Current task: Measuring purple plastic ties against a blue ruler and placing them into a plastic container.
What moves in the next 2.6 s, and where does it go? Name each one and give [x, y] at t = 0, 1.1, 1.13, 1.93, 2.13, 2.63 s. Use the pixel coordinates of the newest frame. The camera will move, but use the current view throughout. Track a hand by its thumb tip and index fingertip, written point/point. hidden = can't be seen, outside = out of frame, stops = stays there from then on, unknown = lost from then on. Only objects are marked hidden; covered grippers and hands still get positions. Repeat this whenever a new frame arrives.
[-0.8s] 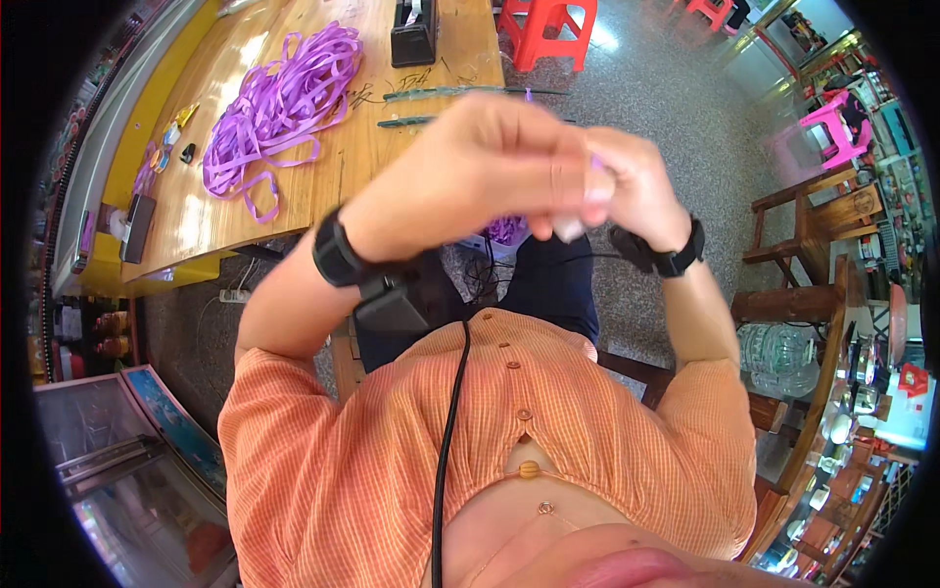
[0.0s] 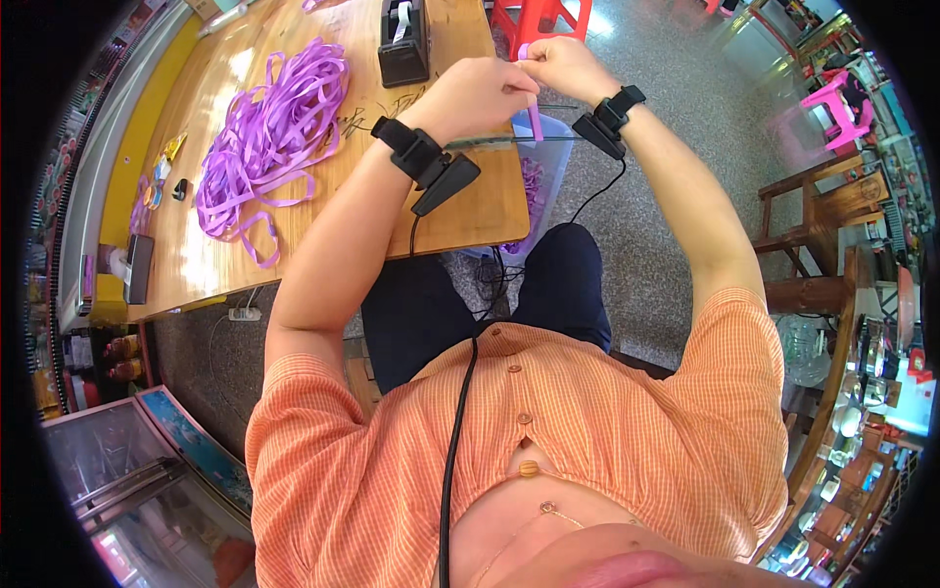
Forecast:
purple plastic ribbon strip: [532, 106] [534, 120] [535, 120] [540, 176] [542, 174] [544, 96]
right hand: [518, 65]/[534, 69] [505, 153]/[511, 151] [505, 153]/[510, 152] [547, 262]/[538, 243] [550, 261]/[537, 239] [553, 66]/[545, 51]

